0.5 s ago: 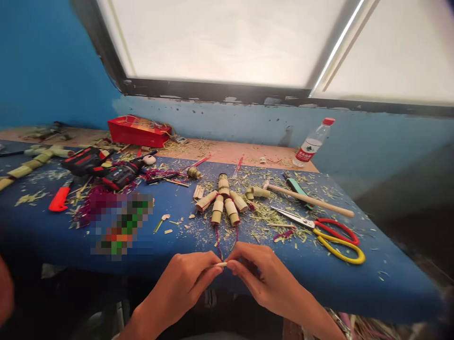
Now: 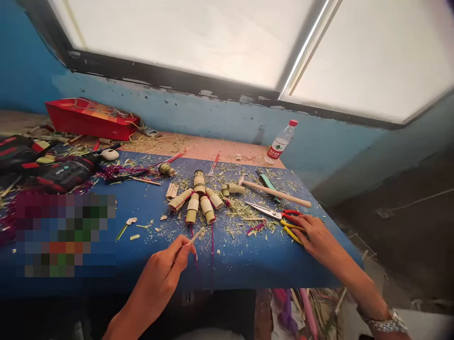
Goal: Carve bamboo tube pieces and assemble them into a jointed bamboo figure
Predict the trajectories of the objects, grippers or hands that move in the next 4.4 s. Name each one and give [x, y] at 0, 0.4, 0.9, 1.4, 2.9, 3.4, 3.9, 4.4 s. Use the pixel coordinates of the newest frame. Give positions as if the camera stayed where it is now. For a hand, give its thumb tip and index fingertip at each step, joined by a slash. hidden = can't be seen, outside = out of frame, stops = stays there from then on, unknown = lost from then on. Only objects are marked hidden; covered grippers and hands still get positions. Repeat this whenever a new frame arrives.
thin bamboo stick: [193, 240] [199, 232] [196, 231] [194, 231] [196, 234] [181, 236] [179, 238] [187, 246]
red and yellow handled scissors: [282, 217] [289, 219] [236, 253] [206, 267] [204, 265] [194, 262] [192, 267] [188, 263]
left hand: [191, 245]/[192, 260] [200, 235]/[198, 253] [198, 236]/[199, 251] [195, 239]/[188, 262] [191, 243]/[188, 267] [175, 250]/[178, 271] [174, 252]/[175, 273] [181, 261]/[178, 286]
right hand: [294, 224]/[288, 218] [297, 229]/[297, 224] [242, 297]/[230, 260] [210, 302]/[203, 287] [199, 281]/[198, 287] [187, 273]/[190, 289] [187, 274]/[184, 288] [189, 272]/[179, 297]

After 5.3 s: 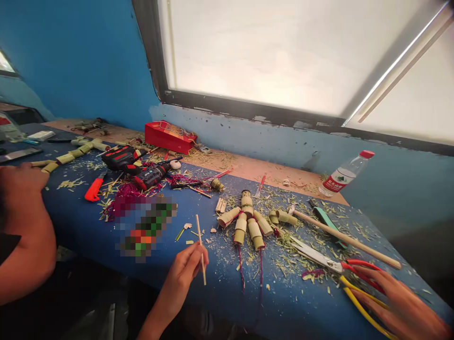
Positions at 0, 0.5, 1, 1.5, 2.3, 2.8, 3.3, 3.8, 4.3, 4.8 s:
thin bamboo stick: [201, 248] [195, 254] [213, 250] [229, 246] [275, 258] [272, 269] [281, 266] [268, 263] [275, 264] [275, 279]
mint green utility knife: [327, 222] [327, 222] [330, 214] [332, 207] [297, 283] [348, 263] [301, 289] [326, 277] [292, 290] [312, 272]
left hand: [205, 245]/[205, 268] [200, 254]/[201, 250] unknown
right hand: [349, 283]/[349, 271] [242, 206]/[234, 208] [288, 195]/[283, 197] [327, 193]/[331, 193] [300, 292]/[292, 258] [333, 272]/[332, 249] [302, 298]/[294, 266] [326, 283]/[319, 258] [297, 301]/[286, 268] [320, 284]/[314, 256]

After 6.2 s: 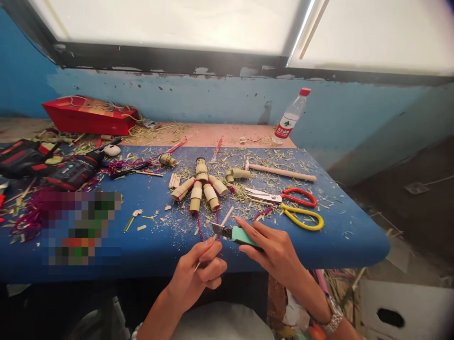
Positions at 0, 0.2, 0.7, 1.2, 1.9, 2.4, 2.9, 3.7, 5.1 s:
thin bamboo stick: [216, 234] [215, 236] [216, 240] [214, 243] [216, 241] [214, 240] [222, 229] [221, 224] [228, 228]
mint green utility knife: [242, 235] [243, 233] [244, 236] [255, 228] [241, 243] [242, 240] [245, 233] [244, 235] [252, 237]
left hand: [214, 236]/[201, 261] [212, 237]/[199, 260] [206, 247]/[196, 270] [202, 253]/[191, 277] [211, 245]/[194, 276] [209, 247]/[193, 275] [219, 241]/[208, 270] [220, 232]/[220, 251] [223, 232]/[223, 242]
right hand: [240, 247]/[234, 220] [243, 243]/[237, 217] [246, 245]/[240, 218] [260, 230]/[253, 206] [241, 254]/[233, 227] [241, 254]/[234, 223] [246, 240]/[240, 216] [243, 245]/[239, 219] [251, 241]/[248, 219]

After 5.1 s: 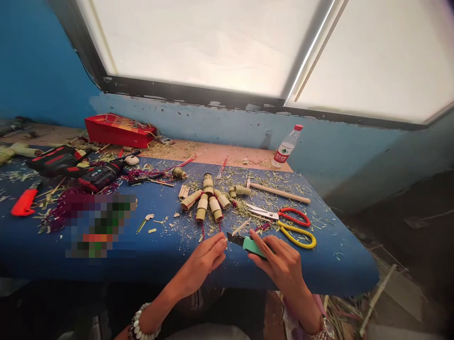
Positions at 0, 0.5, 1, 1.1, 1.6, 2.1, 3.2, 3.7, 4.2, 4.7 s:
thin bamboo stick: [231, 235] [219, 238] [223, 251] [221, 248] [229, 242] [226, 234] [225, 243] [198, 228] [218, 238] [223, 240]
mint green utility knife: [252, 246] [240, 240] [242, 242] [245, 239] [248, 225] [244, 247] [245, 252] [270, 234] [238, 243] [245, 248]
left hand: [228, 237]/[226, 248] [218, 230]/[219, 252] [227, 244]/[221, 265] [226, 245]/[221, 267] [230, 247]/[229, 271] [225, 240]/[217, 258] [219, 248]/[204, 262] [196, 233]/[184, 251] [218, 244]/[204, 266] [221, 247]/[209, 269]
right hand: [250, 250]/[249, 229] [238, 247]/[234, 225] [241, 247]/[236, 226] [241, 244]/[238, 224] [234, 227]/[234, 234] [240, 254]/[240, 246] [239, 264]/[247, 249] [266, 238]/[267, 233] [231, 250]/[234, 246] [245, 248]/[246, 249]

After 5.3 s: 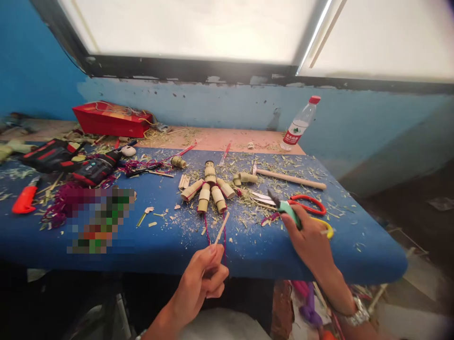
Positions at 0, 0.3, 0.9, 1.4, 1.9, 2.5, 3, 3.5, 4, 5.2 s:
thin bamboo stick: [219, 236] [228, 226] [222, 236] [226, 233] [227, 239] [230, 239] [231, 232] [233, 231] [232, 231] [224, 221]
mint green utility knife: [287, 210] [246, 238] [258, 238] [245, 246] [271, 210] [260, 223] [253, 240] [256, 236] [256, 233] [248, 229]
left hand: [219, 244]/[209, 270] [226, 236]/[219, 260] [218, 249]/[209, 276] [224, 243]/[213, 269] [225, 246]/[216, 271] [229, 246]/[221, 270] [230, 245]/[224, 269] [233, 243]/[222, 264] [232, 242]/[219, 261] [225, 226]/[219, 249]
right hand: [274, 215]/[276, 213] [240, 246]/[241, 242] [256, 241]/[255, 234] [240, 254]/[242, 245] [267, 221]/[269, 219] [255, 233]/[256, 226] [247, 247]/[250, 237] [248, 244]/[255, 234] [249, 240]/[258, 230] [242, 234]/[249, 223]

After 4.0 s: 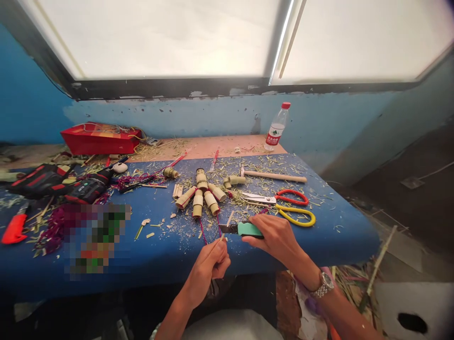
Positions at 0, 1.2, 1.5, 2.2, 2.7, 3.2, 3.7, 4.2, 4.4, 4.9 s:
thin bamboo stick: [226, 230] [218, 222] [212, 223] [211, 223] [209, 228] [217, 237] [216, 241] [213, 238] [198, 230] [206, 234]
mint green utility knife: [248, 230] [240, 227] [235, 222] [233, 225] [247, 200] [237, 238] [238, 243] [256, 204] [280, 193] [277, 204]
left hand: [226, 240]/[217, 261] [219, 227]/[216, 249] [216, 223]/[209, 244] [210, 224]/[205, 246] [208, 235]/[201, 260] [217, 242]/[206, 271] [215, 244]/[208, 272] [211, 244]/[202, 270] [199, 234]/[193, 259] [205, 213]/[214, 221]
right hand: [242, 237]/[250, 227] [235, 233]/[242, 222] [228, 229]/[239, 223] [227, 232]/[233, 230] [250, 205]/[255, 206] [231, 243]/[238, 241] [233, 252]/[238, 249] [254, 209]/[261, 210] [271, 193]/[278, 196] [242, 215]/[243, 214]

